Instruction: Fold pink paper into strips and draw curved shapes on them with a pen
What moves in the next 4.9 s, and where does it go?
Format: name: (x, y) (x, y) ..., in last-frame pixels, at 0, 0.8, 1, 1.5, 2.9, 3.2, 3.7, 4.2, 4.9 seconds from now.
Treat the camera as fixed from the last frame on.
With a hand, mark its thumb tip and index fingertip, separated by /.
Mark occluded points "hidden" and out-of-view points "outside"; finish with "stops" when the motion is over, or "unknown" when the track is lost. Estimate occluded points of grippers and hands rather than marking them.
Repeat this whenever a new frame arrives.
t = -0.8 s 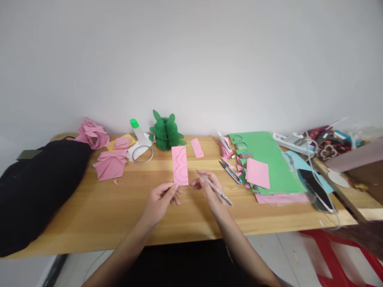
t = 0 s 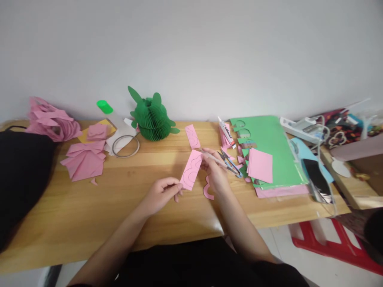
white pen: (214, 159) (193, 168) (197, 165) (197, 165) (253, 184) (258, 189) (261, 191) (248, 214) (244, 191)
pink paper strip with drawn curves: (191, 170) (183, 145) (188, 140) (189, 136) (188, 133) stops
pink paper strip with drawn curves: (192, 136) (195, 135) (206, 136) stops
plain pink paper sheet: (260, 165) (260, 165) (260, 165) (260, 165) (258, 163) (258, 164) (258, 165) (204, 187) (186, 143)
left hand: (185, 185)/(182, 193) (181, 157)/(178, 165) (186, 151)/(184, 154) (189, 149)/(184, 147) (201, 196)/(210, 185) (201, 196)/(210, 184) (204, 199)/(216, 191) (193, 189)/(205, 167) (170, 144)/(195, 129)
right hand: (203, 154)/(202, 151) (187, 162)/(191, 147) (193, 159)/(199, 146) (194, 158)/(201, 145) (248, 172)/(258, 162) (256, 178)/(254, 171) (262, 180)/(257, 173) (205, 184)/(215, 175) (189, 139)/(228, 106)

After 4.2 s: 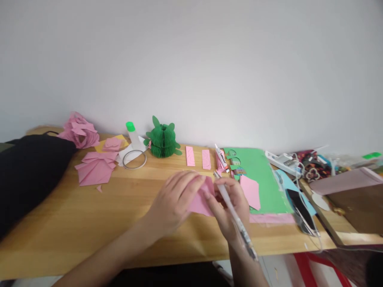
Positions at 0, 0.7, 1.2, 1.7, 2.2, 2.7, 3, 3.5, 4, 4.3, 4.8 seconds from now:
white pen: (236, 216) (231, 183) (235, 184) (241, 180) (241, 179) (229, 176) (228, 173) (230, 176) (228, 176) (229, 177) (239, 174)
plain pink paper sheet: (202, 198) (195, 157) (206, 150) (191, 161) (191, 165) (183, 184) (182, 183) (183, 184) (187, 179) (187, 186) (186, 181)
left hand: (195, 196)/(205, 179) (188, 156)/(204, 149) (194, 166)/(204, 125) (194, 157)/(198, 146) (194, 161)/(198, 154) (182, 157)/(187, 163) (185, 156)/(187, 162) (189, 156)/(189, 161) (193, 158)/(194, 160) (192, 156)/(193, 162) (197, 159)/(200, 161)
right hand: (205, 192)/(213, 186) (201, 154)/(223, 139) (202, 153)/(229, 139) (204, 152)/(230, 140) (205, 152)/(230, 142) (192, 161)/(213, 148) (191, 162)/(214, 147) (192, 165)/(216, 147) (197, 161)/(216, 147) (196, 164)/(213, 149) (205, 156)/(224, 145)

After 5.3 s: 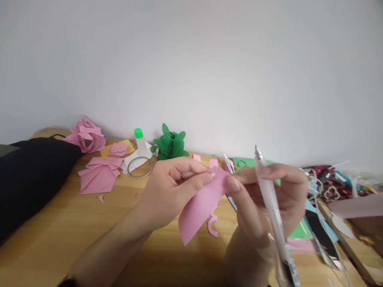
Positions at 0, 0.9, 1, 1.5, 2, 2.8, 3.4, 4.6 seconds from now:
white pen: (275, 217) (261, 209) (255, 210) (250, 208) (243, 214) (276, 234) (296, 223) (221, 193)
plain pink paper sheet: (202, 206) (201, 202) (203, 206) (199, 204) (195, 213) (209, 214) (225, 201) (192, 216)
left hand: (215, 173)/(218, 182) (213, 180)/(213, 193) (213, 183)/(214, 197) (206, 188)/(203, 202) (211, 189)/(210, 203) (196, 201)/(196, 214) (176, 176)/(180, 183) (186, 233)/(182, 248)
right hand: (229, 180)/(263, 176) (222, 182)/(248, 168) (219, 182)/(241, 167) (227, 185)/(246, 170) (218, 189)/(235, 178) (234, 200)/(260, 185) (251, 190)/(272, 173) (208, 184)/(211, 181)

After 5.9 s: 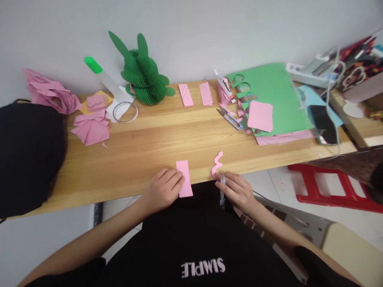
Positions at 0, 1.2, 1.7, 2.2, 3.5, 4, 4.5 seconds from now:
white pen: (223, 191) (219, 163) (206, 171) (205, 173) (226, 188) stops
wavy pink paper template: (217, 165) (210, 135) (200, 142) (199, 143) (222, 156) stops
plain pink paper sheet: (184, 179) (199, 148) (198, 146) (197, 146) (202, 156) (198, 166) (194, 153)
left hand: (182, 185)/(186, 180) (193, 152)/(194, 143) (192, 150)/(195, 140) (191, 147)/(194, 140) (203, 182)/(204, 160) (195, 156)/(190, 165) (191, 149)/(194, 143)
right hand: (223, 185)/(216, 185) (218, 157)/(213, 153) (204, 164)/(198, 164) (201, 167)/(196, 166) (222, 178)/(216, 173) (221, 183)/(217, 181) (223, 182)/(219, 183)

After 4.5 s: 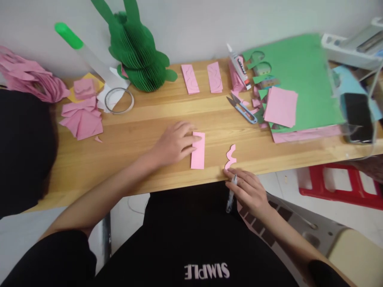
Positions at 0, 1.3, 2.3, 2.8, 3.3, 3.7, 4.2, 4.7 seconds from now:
white pen: (232, 194) (199, 177) (214, 179) (217, 180) stops
wavy pink paper template: (230, 158) (196, 144) (199, 149) stops
left hand: (195, 146)/(199, 138) (191, 146)/(200, 139) (199, 157)/(201, 137) (200, 157)/(202, 137) stops
right hand: (231, 185)/(225, 186) (197, 167)/(192, 167) (211, 172)/(206, 172) (212, 175)/(209, 175) (211, 178)/(209, 179) stops

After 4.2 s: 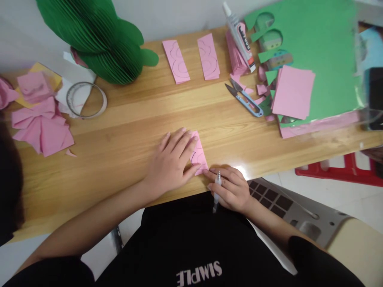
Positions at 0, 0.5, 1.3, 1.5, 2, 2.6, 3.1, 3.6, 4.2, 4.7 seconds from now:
white pen: (217, 191) (217, 192) (218, 192) (217, 192) (216, 192) (214, 189) (214, 189) (212, 189) (213, 182) (232, 125)
left hand: (199, 163)/(198, 138) (199, 164)/(198, 139) (200, 163)/(197, 139) (201, 163)/(197, 138) (200, 163)/(197, 138) (193, 146)/(196, 139) (191, 165)/(196, 156) (192, 168)/(196, 154) (195, 178)/(198, 149) (195, 178)/(199, 148)
right hand: (211, 186)/(208, 189) (211, 186)/(208, 188) (213, 186)/(209, 188) (213, 186)/(208, 188) (212, 185)/(207, 187) (212, 181)/(206, 180) (212, 181)/(205, 180) (211, 181)/(204, 180) (207, 161)/(199, 154) (203, 131)/(202, 132)

